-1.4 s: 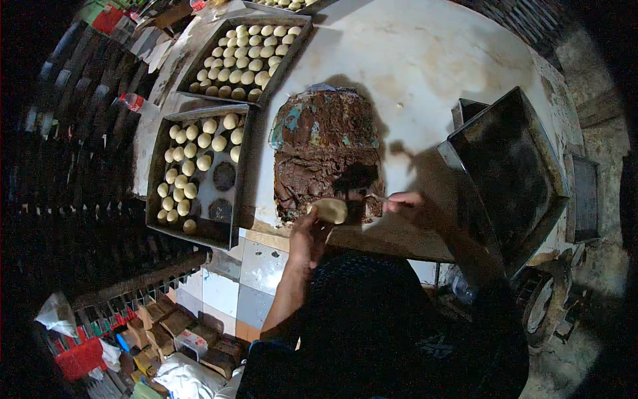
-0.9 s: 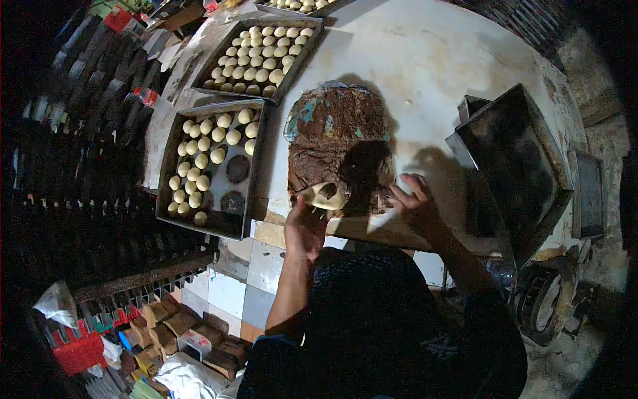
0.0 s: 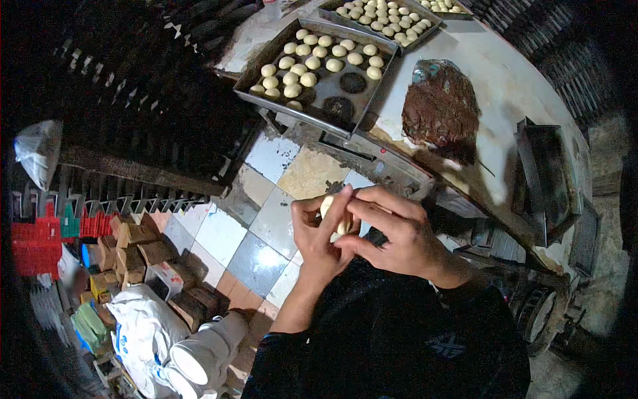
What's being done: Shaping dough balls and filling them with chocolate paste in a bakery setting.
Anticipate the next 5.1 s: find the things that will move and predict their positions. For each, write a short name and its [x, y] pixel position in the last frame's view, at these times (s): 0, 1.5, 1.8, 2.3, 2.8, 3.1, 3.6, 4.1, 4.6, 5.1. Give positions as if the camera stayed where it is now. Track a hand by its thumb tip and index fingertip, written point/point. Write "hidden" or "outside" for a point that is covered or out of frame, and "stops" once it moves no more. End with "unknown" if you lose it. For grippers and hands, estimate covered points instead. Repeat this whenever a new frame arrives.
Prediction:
thin metal spreader: [484, 167] [484, 167] [484, 167] [484, 167] hidden hidden hidden [475, 164] [477, 148] [471, 161]
pale dough ball: [334, 212] [528, 192] [532, 151] stops
pale dough ball: [374, 73] [374, 73] [374, 73] [374, 73] [461, 113] [503, 137] [446, 163] [436, 167] [438, 140] [458, 150]
left hand: [360, 220]/[347, 187] [524, 206]/[521, 195] [486, 166]/[483, 153] [367, 74]/[355, 73] [458, 121]/[456, 91] [507, 145]/[499, 122] [453, 162]/[455, 163] [434, 169]/[434, 161] [433, 141]/[428, 134] [443, 140]/[449, 142]
right hand: [352, 227]/[352, 203] [535, 190]/[530, 183] [531, 154]/[530, 146] [537, 153]/[538, 147] [487, 145]/[483, 140] [509, 152]/[510, 129] [467, 148]/[453, 143] [476, 180]/[478, 163] [477, 166]/[472, 154] [476, 181]/[470, 172]

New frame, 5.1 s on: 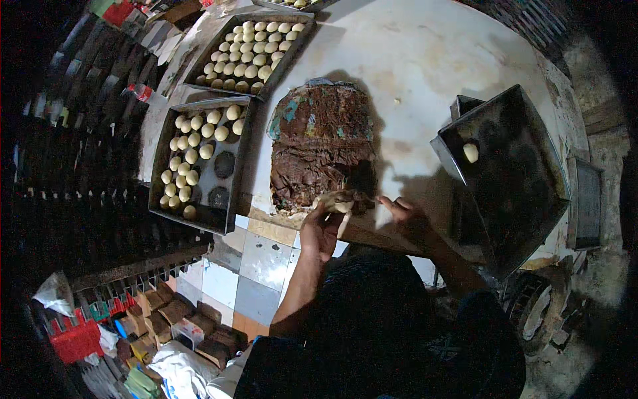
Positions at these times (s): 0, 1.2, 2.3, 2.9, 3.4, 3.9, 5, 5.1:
thin metal spreader: [373, 201] [394, 206] [394, 206] [394, 206] hidden hidden [388, 196] [385, 196]
pale dough ball: [342, 203] [231, 329] hidden [489, 190] stops
pale dough ball: [185, 194] [185, 194] [185, 194] [185, 194] [186, 194] [339, 236] [274, 284] [273, 271]
left hand: [317, 202]/[332, 195] [251, 338]/[229, 309] [466, 256]/[463, 237] [294, 218]/[285, 202] [211, 188]/[201, 185] [354, 247]/[335, 206] [270, 286]/[281, 267] [270, 277]/[277, 253]
right hand: [393, 216]/[384, 206] [234, 344]/[229, 336] [477, 244]/[475, 230] [474, 197]/[478, 186] [396, 213]/[399, 202] [352, 266]/[352, 225] [398, 202]/[396, 185] [399, 203]/[394, 186]

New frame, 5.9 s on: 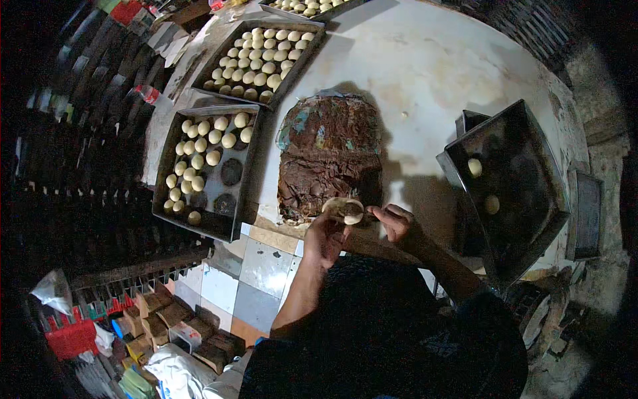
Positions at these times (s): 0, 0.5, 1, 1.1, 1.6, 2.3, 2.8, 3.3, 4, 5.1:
thin metal spreader: [365, 210] [399, 213] [399, 213] [399, 213] [399, 213] [399, 213] [399, 213] [399, 213] hidden [391, 204]
pale dough ball: [344, 210] [309, 229] [239, 345] [239, 346] [302, 357] [468, 244] hidden hidden [514, 181] [514, 181]
pale dough ball: [194, 217] [194, 217] [194, 217] [194, 217] [194, 217] [194, 217] [194, 217] [180, 217] [366, 239] [284, 295]
left hand: [322, 209]/[335, 206] [324, 244]/[305, 219] [253, 348]/[243, 335] [262, 343]/[244, 334] [293, 364]/[309, 347] [466, 239]/[461, 229] [427, 238]/[429, 213] [206, 216]/[191, 213] [374, 261]/[334, 204] [273, 292]/[290, 277]
right hand: [383, 223]/[373, 209] [316, 245]/[324, 224] [248, 348]/[243, 331] [247, 357]/[240, 343] [315, 361]/[313, 350] [486, 260]/[486, 242] [504, 191]/[508, 176] [479, 209]/[483, 196] [361, 255]/[360, 222] [403, 210]/[401, 196]

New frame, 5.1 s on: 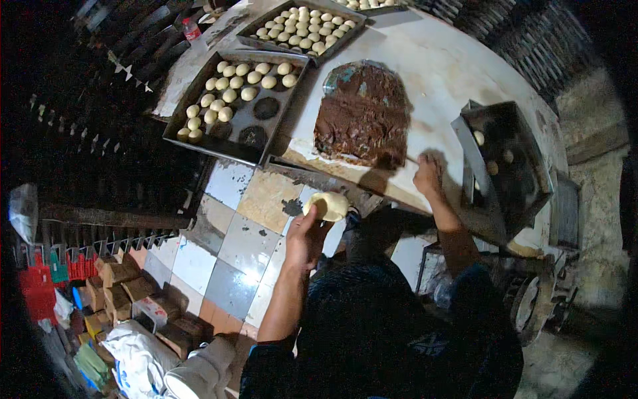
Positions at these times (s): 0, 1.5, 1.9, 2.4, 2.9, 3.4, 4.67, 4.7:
pale dough ball: [327, 206] [361, 133] [281, 226] [281, 257] [456, 195] hidden [494, 128] [494, 128]
pale dough ball: [225, 114] [225, 114] [225, 114] [225, 114] [225, 114] [225, 114] [343, 98] [365, 102]
left hand: [311, 206]/[326, 199] [374, 153]/[357, 128] [289, 239]/[289, 205] [282, 276]/[289, 235] [486, 216]/[464, 159] [491, 179]/[492, 180] [328, 115]/[316, 97] [356, 124]/[342, 96]
right hand: [419, 169]/[418, 156] [370, 144]/[374, 135] [303, 222]/[302, 204] [296, 266]/[293, 247] [466, 214]/[470, 197] [492, 174]/[490, 161] [421, 139]/[417, 129] [415, 140]/[410, 131]

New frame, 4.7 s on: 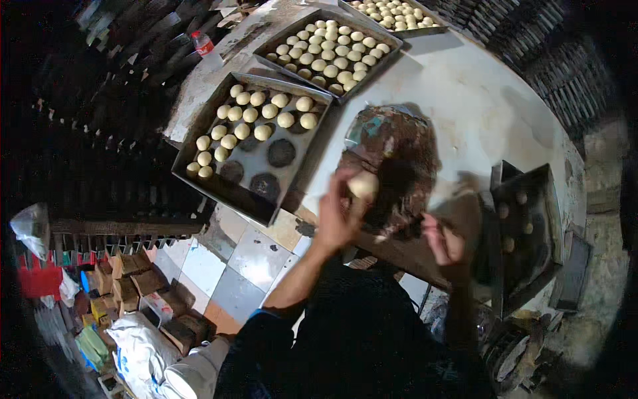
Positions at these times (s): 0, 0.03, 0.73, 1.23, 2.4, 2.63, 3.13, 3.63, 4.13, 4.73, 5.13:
thin metal spreader: [434, 234] [434, 234] [434, 234] [434, 234] [409, 232] [430, 238] stops
pale dough ball: [363, 185] [385, 200] [427, 283] [339, 311] [387, 229] [372, 232] [290, 332] [308, 365] [476, 334] hidden hidden
left hand: [346, 187]/[334, 165] [374, 207]/[363, 173] [442, 301]/[434, 266] [323, 311]/[340, 301] [373, 225]/[383, 223] [359, 235]/[369, 227] [294, 344]/[293, 309] [321, 375]/[316, 345] [487, 350]/[481, 306] [473, 305]/[478, 294] [454, 272]/[464, 254]
right hand: [441, 233]/[440, 215] [434, 233]/[432, 216] [438, 272]/[428, 266] [394, 258]/[385, 253] [424, 240]/[419, 229] [412, 240]/[414, 229] [309, 339]/[308, 331] [320, 378]/[320, 375] [467, 342]/[480, 337] [492, 302]/[497, 289] [496, 288]/[506, 268]

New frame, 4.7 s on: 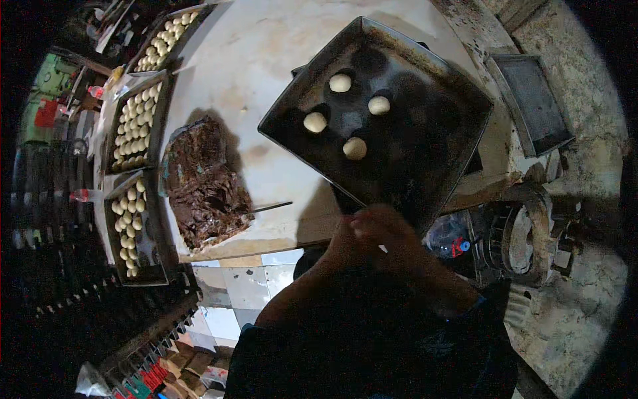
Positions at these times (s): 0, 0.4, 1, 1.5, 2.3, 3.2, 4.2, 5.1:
thin metal spreader: [270, 207] [270, 207] [270, 207] [270, 207] [270, 207] [249, 204] [266, 202] [266, 202]
pale dough ball: [137, 222] [137, 222] [143, 220] [205, 231] [193, 325] [182, 266] [174, 269] [182, 375]
left hand: [374, 240]/[376, 223] [291, 234]/[288, 209] [145, 215]/[142, 223] [221, 249]/[179, 214] [195, 319]/[204, 309] [181, 273]/[184, 254] [198, 272]/[170, 260] [189, 374]/[192, 356]
right hand: [362, 240]/[355, 221] [401, 199]/[392, 170] [283, 209]/[279, 195] [217, 242]/[212, 215] [190, 305]/[190, 292] [265, 204]/[255, 201] [181, 277]/[180, 260] [197, 370]/[186, 363]

